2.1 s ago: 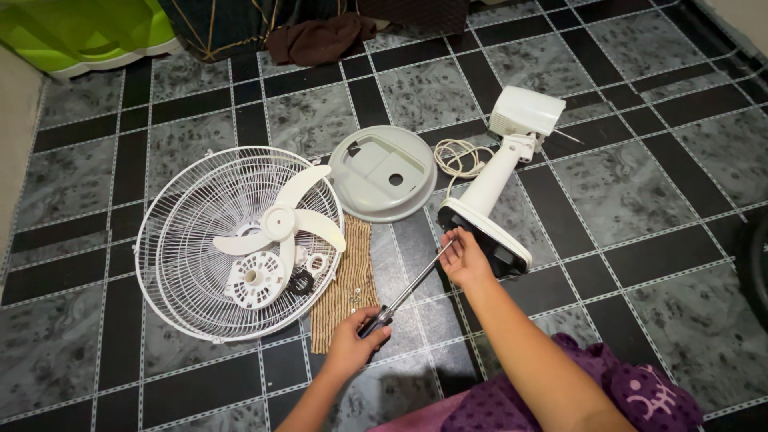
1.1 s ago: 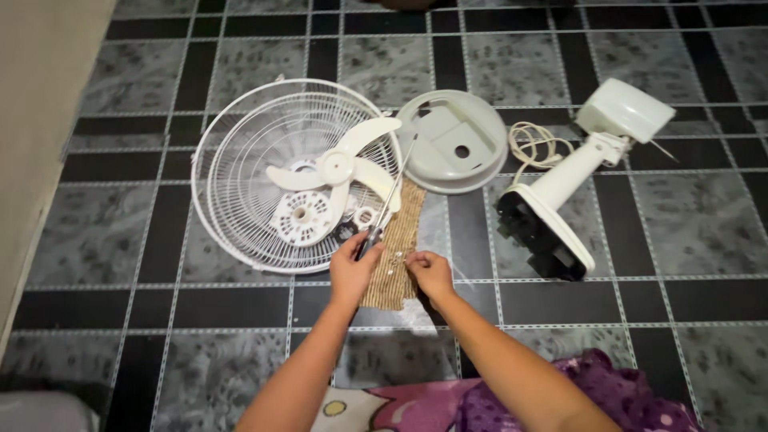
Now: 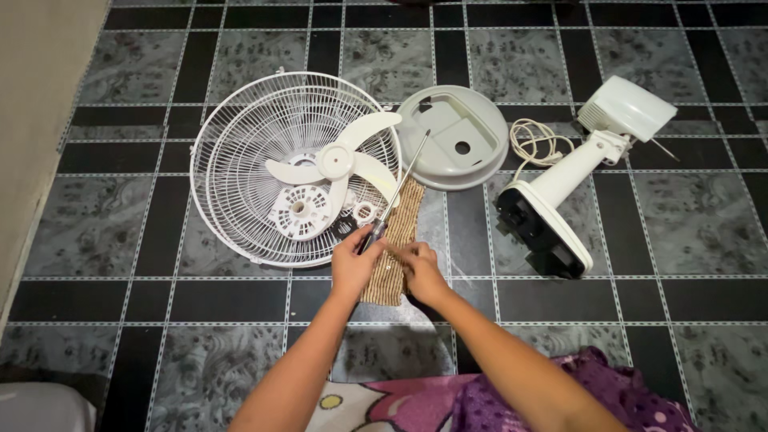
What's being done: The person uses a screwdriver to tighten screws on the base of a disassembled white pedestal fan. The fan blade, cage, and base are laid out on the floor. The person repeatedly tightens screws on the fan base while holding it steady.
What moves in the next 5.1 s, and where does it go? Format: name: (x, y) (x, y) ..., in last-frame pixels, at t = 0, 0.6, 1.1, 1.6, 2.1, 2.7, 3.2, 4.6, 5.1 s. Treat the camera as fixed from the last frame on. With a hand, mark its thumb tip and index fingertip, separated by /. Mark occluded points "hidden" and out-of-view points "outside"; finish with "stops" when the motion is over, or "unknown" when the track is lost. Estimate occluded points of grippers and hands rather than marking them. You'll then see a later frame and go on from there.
long screwdriver with dark handle: (395, 198) (440, 248) (457, 272) (457, 272) (459, 275) (467, 274) (464, 278) (477, 277) (471, 272)
left hand: (384, 242)/(377, 229) (411, 278)/(408, 257) (433, 301)/(430, 279) (433, 303)/(428, 282) (437, 302)/(432, 287) (443, 296)/(432, 288) (438, 290)/(441, 307) (449, 304)/(444, 281) (444, 300)/(438, 277)
right hand: (411, 269)/(390, 249) (481, 232)/(471, 229) (509, 239)/(504, 235) (507, 239)/(503, 234) (512, 240)/(508, 235) (540, 223)/(549, 210) stops

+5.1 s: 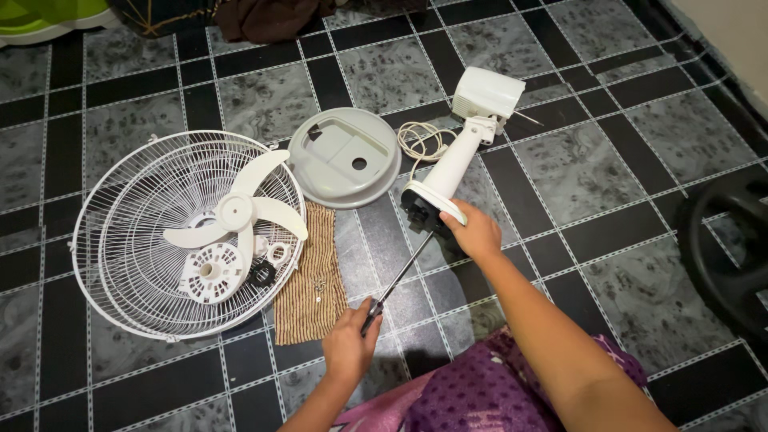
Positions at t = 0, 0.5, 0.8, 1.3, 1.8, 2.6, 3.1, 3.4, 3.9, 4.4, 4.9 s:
long screwdriver with dark handle: (397, 282) (398, 281) (397, 281) (398, 282) (396, 280) (399, 281) (395, 282) (392, 278) (397, 282) (382, 266) (377, 242)
white fan stand with motor and cord: (458, 156) (459, 156) (459, 157) (457, 157) (460, 157) (458, 157) (458, 157) (459, 156) (459, 156) (460, 146) (461, 134)
left hand: (379, 319)/(368, 298) (379, 319)/(369, 298) (380, 318)/(370, 298) (384, 317)/(371, 303) (386, 316)/(371, 309) (374, 302)/(379, 320) (380, 314)/(372, 308) (371, 302)/(368, 303) (385, 318)/(376, 310) (361, 296)/(354, 291) (356, 276)/(345, 261)
right hand: (442, 215)/(450, 202) (443, 215)/(450, 202) (442, 216)/(450, 202) (441, 215)/(449, 202) (443, 214)/(452, 202) (443, 215)/(450, 203) (441, 215)/(450, 202) (443, 215)/(453, 202) (444, 215)/(453, 201) (444, 199)/(452, 194) (456, 174)/(459, 174)

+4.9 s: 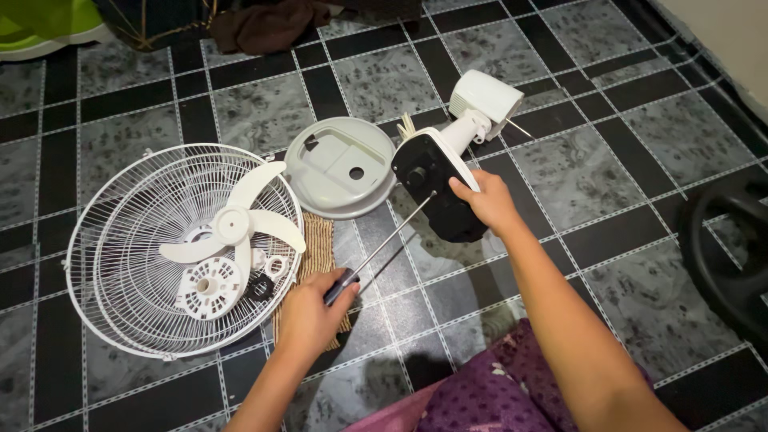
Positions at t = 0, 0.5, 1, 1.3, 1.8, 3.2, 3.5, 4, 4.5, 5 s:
long screwdriver with dark handle: (374, 253) (387, 241) (402, 247) (386, 234) (383, 261) (380, 256) (382, 266) (397, 253) (410, 251) (426, 248)
white fan stand with motor and cord: (456, 142) (461, 141) (471, 127) (463, 137) (458, 142) (457, 149) (458, 147) (460, 132) (462, 128) (460, 126)
left hand: (355, 288)/(344, 273) (351, 290)/(353, 260) (376, 288)/(377, 286) (346, 293)/(345, 263) (353, 285)/(360, 277) (351, 299)/(338, 290) (345, 297)/(351, 325) (376, 306)/(369, 296) (397, 304)/(393, 293) (426, 302)/(421, 293)
right hand: (452, 182)/(456, 181) (456, 176)/(466, 184) (472, 148)/(477, 175) (455, 168)/(469, 186) (442, 179)/(453, 184) (438, 188)/(453, 191) (439, 186)/(452, 189) (452, 152)/(462, 169) (452, 138)/(461, 155) (448, 132)/(461, 160)

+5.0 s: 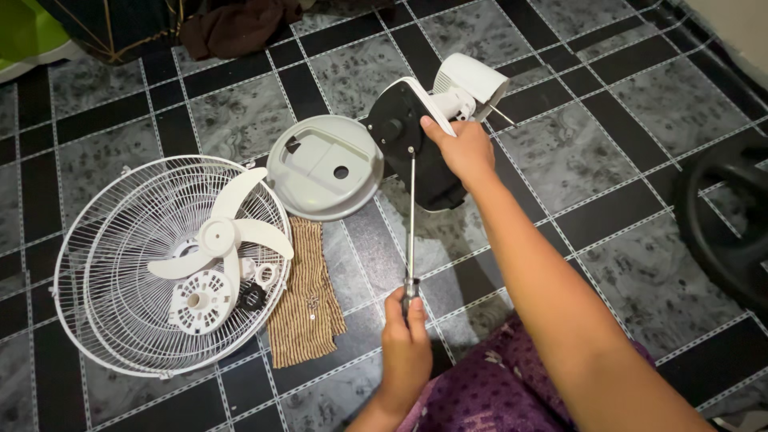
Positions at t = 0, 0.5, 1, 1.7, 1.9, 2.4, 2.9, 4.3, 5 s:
long screwdriver with dark handle: (412, 246) (420, 245) (411, 235) (428, 245) (432, 243) (424, 251) (433, 248) (371, 286) (372, 288)
white fan stand with motor and cord: (437, 115) (435, 116) (440, 111) (432, 116) (433, 116) (436, 117) (434, 118) (432, 158) (432, 157)
left hand: (415, 302)/(410, 292) (433, 304)/(423, 293) (413, 289)/(422, 292) (443, 292)/(454, 293) (453, 292)/(461, 294) (428, 294)/(445, 294) (457, 298)/(453, 292) (358, 323)/(346, 300) (357, 324)/(346, 302)
right hand: (425, 123)/(441, 151) (418, 131)/(433, 144) (424, 118)/(439, 146) (410, 137)/(426, 151) (411, 141)/(427, 156) (414, 140)/(430, 157) (414, 146)/(431, 159) (419, 223)/(427, 207) (422, 223)/(426, 206)

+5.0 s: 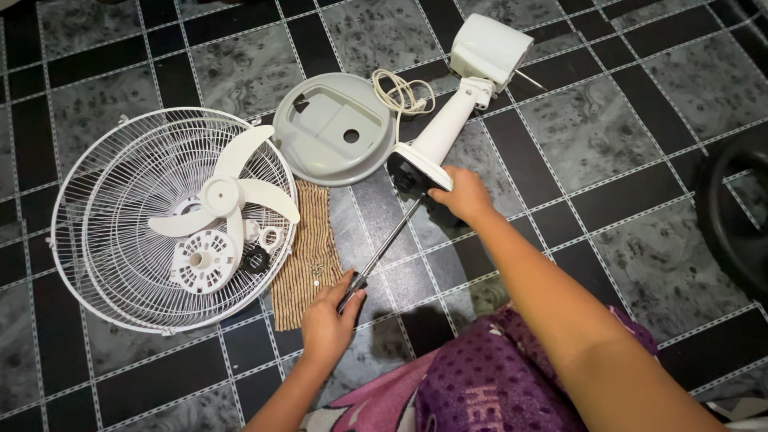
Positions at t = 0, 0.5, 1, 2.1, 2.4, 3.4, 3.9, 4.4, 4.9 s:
left hand: (361, 293)/(351, 270) (361, 293)/(350, 269) (363, 294)/(351, 270) (347, 276)/(340, 274) (348, 275)/(363, 295) (342, 279)/(354, 284) (337, 277)/(349, 282) (337, 280)/(350, 288) (337, 280)/(349, 290)
right hand: (432, 194)/(437, 177) (432, 193)/(436, 174) (430, 193)/(436, 177) (431, 194)/(437, 177) (430, 195)/(436, 177) (430, 193)/(437, 178) (430, 193)/(437, 178) (431, 193)/(437, 175) (438, 184)/(452, 168)

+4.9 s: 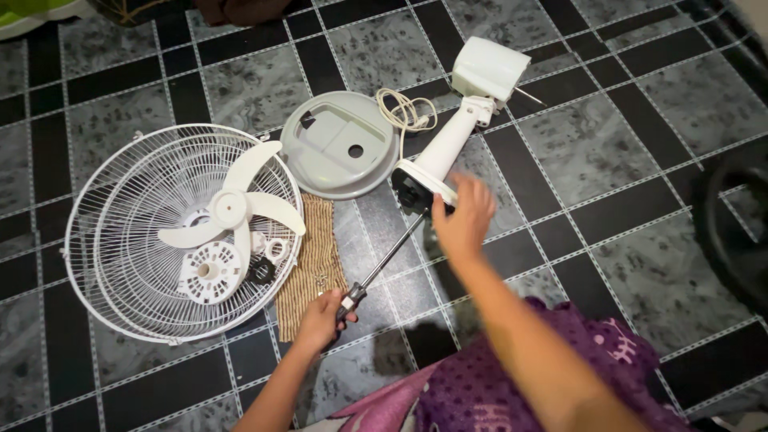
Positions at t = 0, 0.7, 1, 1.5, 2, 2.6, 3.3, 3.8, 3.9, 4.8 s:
left hand: (340, 291)/(351, 302) (369, 310)/(364, 310) (369, 313)/(355, 303) (355, 298)/(354, 302) (346, 289)/(353, 312) (352, 301)/(349, 305) (342, 286)/(337, 282) (338, 283)/(331, 274) stops
right hand: (440, 199)/(454, 185) (407, 236)/(405, 236) (402, 234)/(406, 240) (431, 213)/(423, 214) (432, 212)/(427, 214) (429, 211)/(425, 213) (434, 229)/(440, 220) (444, 208)/(447, 189) stops

